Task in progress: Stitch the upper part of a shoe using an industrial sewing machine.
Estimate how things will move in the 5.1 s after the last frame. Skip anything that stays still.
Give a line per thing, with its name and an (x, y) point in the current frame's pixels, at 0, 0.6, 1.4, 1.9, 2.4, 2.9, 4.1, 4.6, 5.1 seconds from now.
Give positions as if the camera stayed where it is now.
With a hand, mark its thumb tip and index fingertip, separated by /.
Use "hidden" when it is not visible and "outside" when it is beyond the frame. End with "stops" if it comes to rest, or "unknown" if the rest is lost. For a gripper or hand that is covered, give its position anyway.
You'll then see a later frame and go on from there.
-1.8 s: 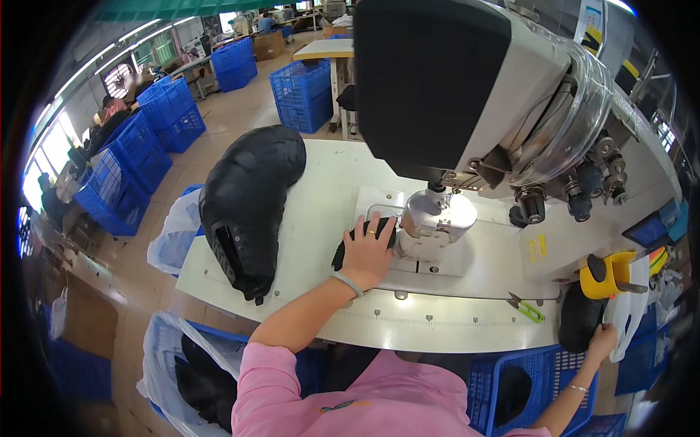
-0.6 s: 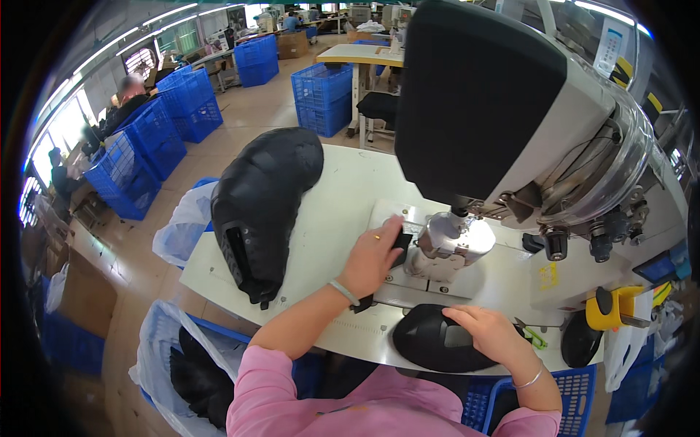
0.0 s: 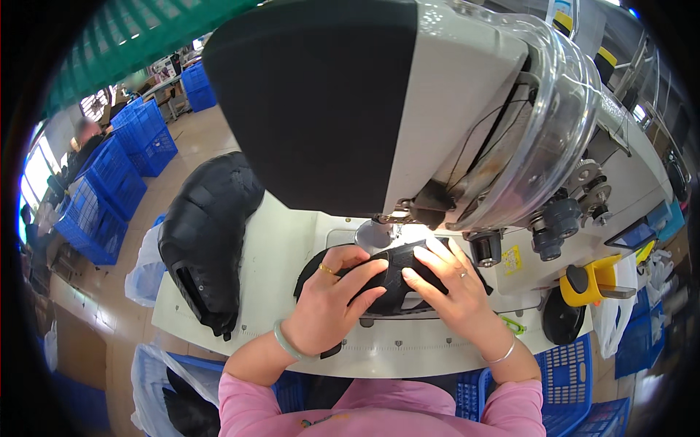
black shoe upper: (402, 284) (405, 284) (408, 279) (403, 287) (401, 277) (406, 266) (400, 277) (408, 273) (413, 259)
curved black toe cap strip: (372, 271) (373, 264) (372, 262) (354, 296) (363, 270) (365, 266) (365, 291) (372, 293) (398, 294)
left hand: (375, 291)/(381, 262) (386, 279)/(389, 261) (390, 273)/(393, 259) (372, 271)/(380, 253) (370, 279)/(386, 260) (374, 272)/(385, 252) (368, 279)/(381, 253) (343, 278)/(377, 261) (362, 287)/(390, 264)
right hand: (424, 289)/(410, 270) (430, 294)/(411, 269) (441, 284)/(423, 264) (445, 281)/(419, 263) (432, 283)/(420, 266) (433, 280)/(420, 254) (413, 273)/(409, 246) (419, 266)/(423, 265) (425, 258)/(422, 245)

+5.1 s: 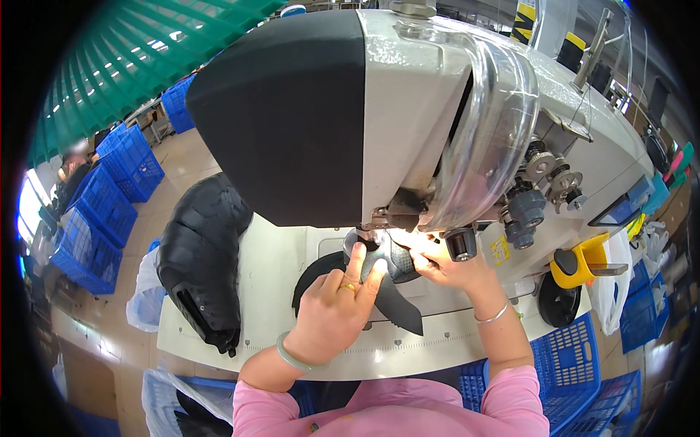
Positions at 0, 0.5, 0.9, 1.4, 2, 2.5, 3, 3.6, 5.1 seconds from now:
curved black toe cap strip: (390, 295) (391, 273) (402, 287) (403, 287) (398, 272) (400, 283) (399, 280) (397, 278) (391, 269)
left hand: (354, 292)/(379, 267) (354, 268)/(368, 250) (366, 278)/(377, 262) (365, 279)/(378, 263) (367, 266)/(371, 252) (364, 280)/(373, 263) (363, 276)/(375, 257) (362, 277)/(374, 260) (364, 266)/(367, 254)
right hand: (414, 258)/(409, 246) (408, 281)/(392, 265) (406, 296)/(397, 277) (407, 289)/(397, 276) (409, 278)/(393, 266) (411, 279)/(396, 261) (412, 275)/(396, 257) (408, 288)/(391, 261) (405, 291)/(392, 268)

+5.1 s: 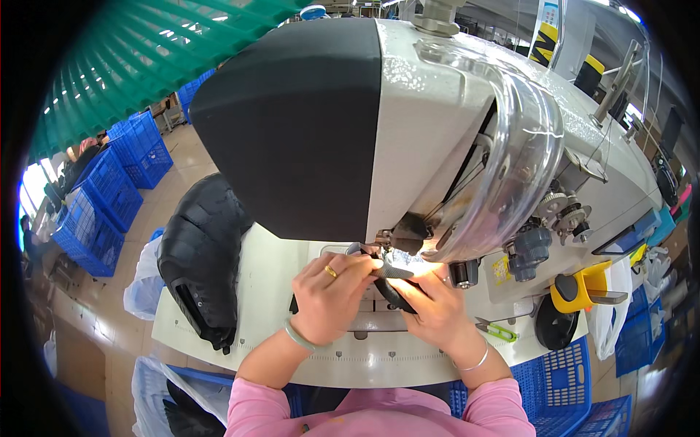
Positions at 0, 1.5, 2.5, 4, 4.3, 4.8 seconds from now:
right hand: (404, 305)/(393, 281) (385, 307)/(384, 286) (397, 305)/(391, 291) (381, 295)/(386, 272) (383, 303)/(387, 283) (399, 308)/(394, 296)

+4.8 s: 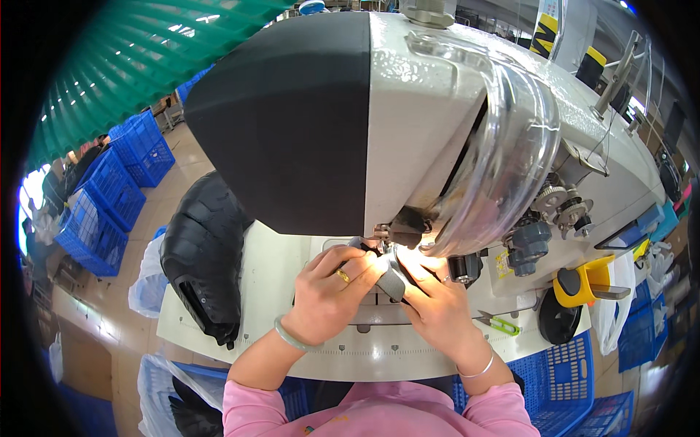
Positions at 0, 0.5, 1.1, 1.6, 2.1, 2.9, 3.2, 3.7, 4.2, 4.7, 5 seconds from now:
black shoe upper: (409, 262) (411, 262) (414, 262) (412, 256) (419, 258) (410, 274) (430, 279) stops
curved black toe cap strip: (390, 279) (390, 277) (388, 277) (386, 273) (386, 273) (380, 259) (382, 264) (381, 260) stops
left hand: (366, 281)/(378, 266) (364, 280)/(381, 262) (361, 284)/(376, 268) (363, 282)/(380, 263) (358, 282)/(373, 268) (366, 273)/(377, 262) (362, 278)/(376, 266) (363, 273)/(375, 262) (371, 273)/(373, 265) (371, 270)/(373, 261) (369, 267)/(371, 256)
right hand: (401, 302)/(396, 290) (403, 298)/(396, 284) (404, 295)/(394, 281) (396, 293)/(391, 277) (388, 297)/(392, 279) (410, 283)/(418, 272) (400, 285)/(405, 252) (394, 281)/(407, 248) (396, 282)/(400, 248) stops

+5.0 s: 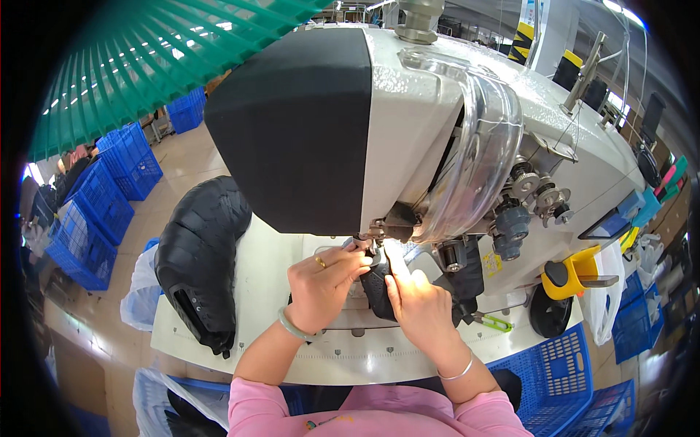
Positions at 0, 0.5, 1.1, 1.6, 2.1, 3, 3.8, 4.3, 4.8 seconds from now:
black shoe upper: (421, 282) (420, 278) (402, 273) (399, 267) (398, 264) (373, 246) (362, 238) (243, 173) (366, 343)
left hand: (362, 269)/(363, 258) (356, 270)/(363, 264) (358, 267)/(363, 259) (365, 269)/(369, 262) (342, 235)/(346, 230) (343, 232)/(346, 228) (342, 226)/(346, 217) (234, 170)/(225, 154) (358, 319)/(341, 322)
right hand: (386, 283)/(392, 250) (385, 278)/(392, 246) (390, 273)/(406, 253) (392, 263)/(407, 250) (389, 249)/(395, 236) (403, 276)/(393, 258) (408, 262)/(399, 248) (429, 259)/(416, 241) (368, 320)/(356, 314)

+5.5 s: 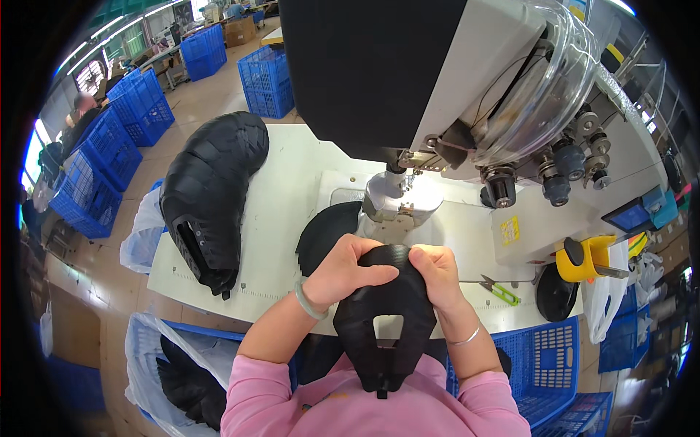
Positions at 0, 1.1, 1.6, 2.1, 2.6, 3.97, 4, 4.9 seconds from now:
black shoe upper: (385, 311) (221, 273) (198, 225) (210, 219) (203, 220) stops
black shoe upper: (557, 294) (557, 294) (557, 294) (554, 298) (605, 351) (414, 233) (414, 233) (420, 228)
curved black toe cap strip: (326, 232) (326, 232) (326, 232) (326, 232) (326, 232) (393, 204) (393, 203) (394, 198)
left hand: (392, 271)/(398, 270) (182, 226)/(180, 223) (154, 194)/(157, 182) (172, 194)/(170, 168) (314, 228)/(318, 202) (391, 236)/(397, 214) (391, 235)/(396, 214) (394, 230)/(400, 212)
right hand: (410, 246)/(404, 273) (395, 294)/(377, 284) (459, 298)/(451, 296) (568, 308)/(579, 294) (580, 341)/(595, 328) (435, 245)/(418, 218) (435, 246)/(418, 219) (447, 246)/(425, 225)

